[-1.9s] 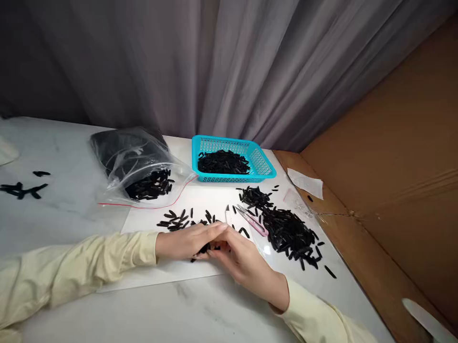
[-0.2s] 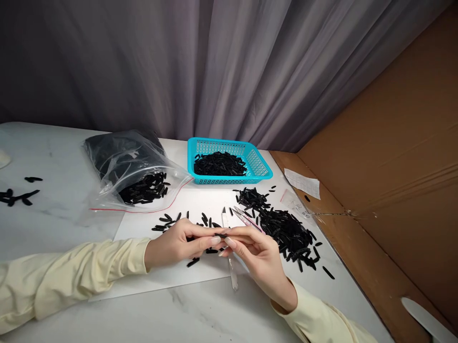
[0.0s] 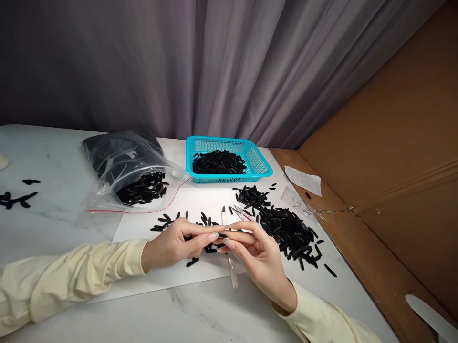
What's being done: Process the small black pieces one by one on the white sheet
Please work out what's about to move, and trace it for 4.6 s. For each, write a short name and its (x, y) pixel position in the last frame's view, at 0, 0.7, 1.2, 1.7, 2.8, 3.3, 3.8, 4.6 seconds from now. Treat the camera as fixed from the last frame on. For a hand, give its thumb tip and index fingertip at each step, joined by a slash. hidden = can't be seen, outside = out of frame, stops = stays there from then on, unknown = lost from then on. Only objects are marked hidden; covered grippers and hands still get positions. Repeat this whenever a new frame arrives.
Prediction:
handful of small black pieces: (188, 238) (187, 246) (187, 248) (188, 249) hidden (185, 230) stops
left hand: (213, 237)/(227, 229) (209, 241)/(226, 227) (210, 242)/(226, 228) (209, 243)/(226, 229) (208, 225)/(222, 214) (199, 196)/(221, 210) (199, 190)/(199, 225) (200, 189)/(201, 224)
right hand: (229, 241)/(230, 230) (227, 245)/(231, 233) (226, 245)/(231, 232) (227, 242)/(231, 230) (230, 230)/(237, 218) (224, 165)/(220, 157) (195, 220)/(186, 221) (199, 224)/(191, 223)

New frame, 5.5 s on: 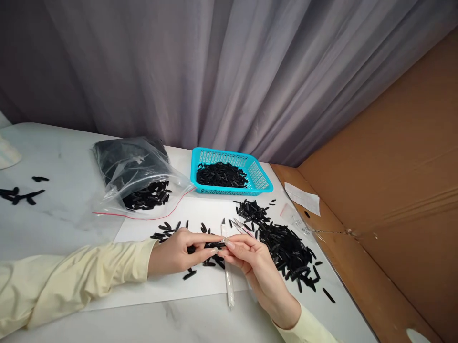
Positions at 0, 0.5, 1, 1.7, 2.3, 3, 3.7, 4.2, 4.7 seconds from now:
small black oblong piece: (221, 245) (220, 245) (219, 246) (219, 246) (218, 247) (218, 247) (217, 248) (229, 227) hidden
left hand: (212, 250)/(223, 240) (209, 247)/(220, 246) (208, 249)/(223, 242) (207, 248)/(222, 243) (207, 248)/(223, 243) (205, 250)/(222, 241) (206, 249)/(226, 238) (206, 230)/(220, 228) unknown
right hand: (228, 241)/(225, 241) (228, 243)/(226, 243) (228, 246)/(226, 245) (227, 246)/(227, 246) (227, 247)/(227, 245) (226, 246)/(223, 244) (224, 249)/(223, 242) (235, 226)/(239, 221) (178, 237)/(173, 233)

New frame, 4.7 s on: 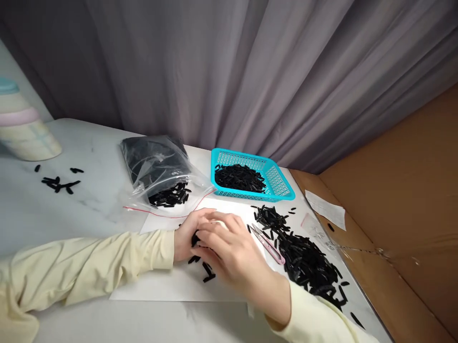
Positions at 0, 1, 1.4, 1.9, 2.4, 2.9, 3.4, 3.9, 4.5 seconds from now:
small black oblong piece: hidden (221, 229) (241, 247) (235, 254) (235, 252) (234, 254) (234, 256) stops
handful of small black pieces: hidden (207, 235) hidden hidden hidden hidden hidden hidden (210, 246)
right hand: (201, 241)/(196, 237) (225, 228)/(220, 224) (252, 247)/(243, 244) (241, 256)/(238, 253) (243, 253)/(234, 253) (243, 257)/(236, 260) (242, 262)/(234, 261) (244, 264)/(234, 261) (245, 267)/(235, 261)

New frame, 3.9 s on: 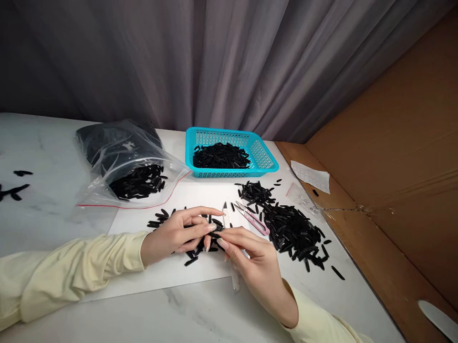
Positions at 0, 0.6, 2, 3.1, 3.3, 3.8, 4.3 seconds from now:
small black oblong piece: (215, 235) (214, 236) (213, 238) (215, 236) (226, 214) hidden hidden
handful of small black pieces: hidden (187, 228) (188, 231) (188, 231) (190, 238) (185, 227) (190, 234)
left hand: (216, 225)/(223, 216) (214, 226)/(223, 216) (215, 226)/(223, 224) (213, 229)/(222, 222) (211, 217)/(222, 219) (200, 195)/(208, 222) (214, 209)/(219, 225)
right hand: (223, 241)/(213, 240) (225, 243)/(213, 239) (220, 233)/(211, 257) (218, 240)/(216, 242) (230, 214)/(228, 216) (198, 211)/(192, 210) (212, 230)/(217, 240)

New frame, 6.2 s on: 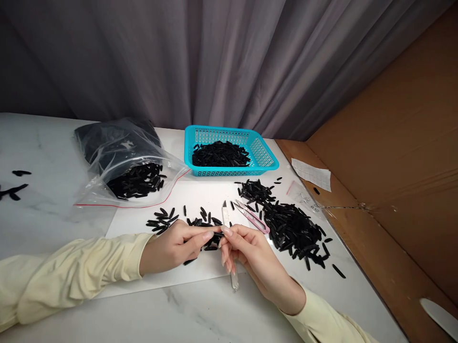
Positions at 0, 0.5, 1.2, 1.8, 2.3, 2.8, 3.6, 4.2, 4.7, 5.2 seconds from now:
handful of small black pieces: (186, 241) (186, 243) (185, 245) (185, 244) (186, 244) (185, 244) (187, 246) hidden hidden (184, 221)
left hand: (208, 234)/(225, 230) (207, 235)/(225, 229) (205, 238)/(223, 226) (205, 238)/(221, 224) (205, 238)/(221, 223) (205, 236)/(223, 222) (207, 241)/(222, 232) (206, 237)/(225, 229) (206, 238)/(225, 227) (199, 194)/(220, 209)
right hand: (225, 225)/(222, 247) (226, 226)/(221, 246) (225, 226)/(219, 245) (225, 228)/(220, 242) (223, 234)/(220, 236) (224, 231)/(219, 237) (225, 226)/(221, 243) (226, 227)/(222, 246) (224, 228)/(216, 249) (238, 159)/(239, 160)

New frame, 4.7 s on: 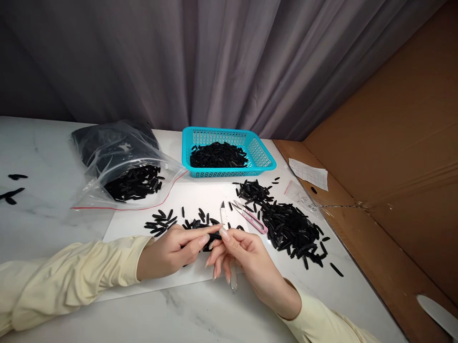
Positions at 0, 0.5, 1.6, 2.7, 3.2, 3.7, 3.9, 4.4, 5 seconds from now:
small black oblong piece: hidden hidden hidden (219, 230) (217, 234) (217, 237) (216, 237) (215, 238) (214, 245)
handful of small black pieces: hidden (182, 222) (184, 229) (188, 235) hidden hidden hidden hidden hidden
left hand: (204, 239)/(223, 228) (197, 195)/(218, 210) (203, 197)/(203, 225) (213, 235)/(219, 245) (212, 231)/(195, 255) (212, 231)/(190, 256) (212, 231)/(191, 256) (211, 232)/(197, 251) (209, 236)/(198, 255)
right hand: (222, 229)/(214, 250) (235, 160)/(236, 160) (194, 215)/(195, 224) (224, 230)/(223, 241) (221, 230)/(221, 256) (225, 226)/(224, 263) (225, 227)/(224, 263) (225, 229)/(221, 264) (219, 240)/(216, 267)

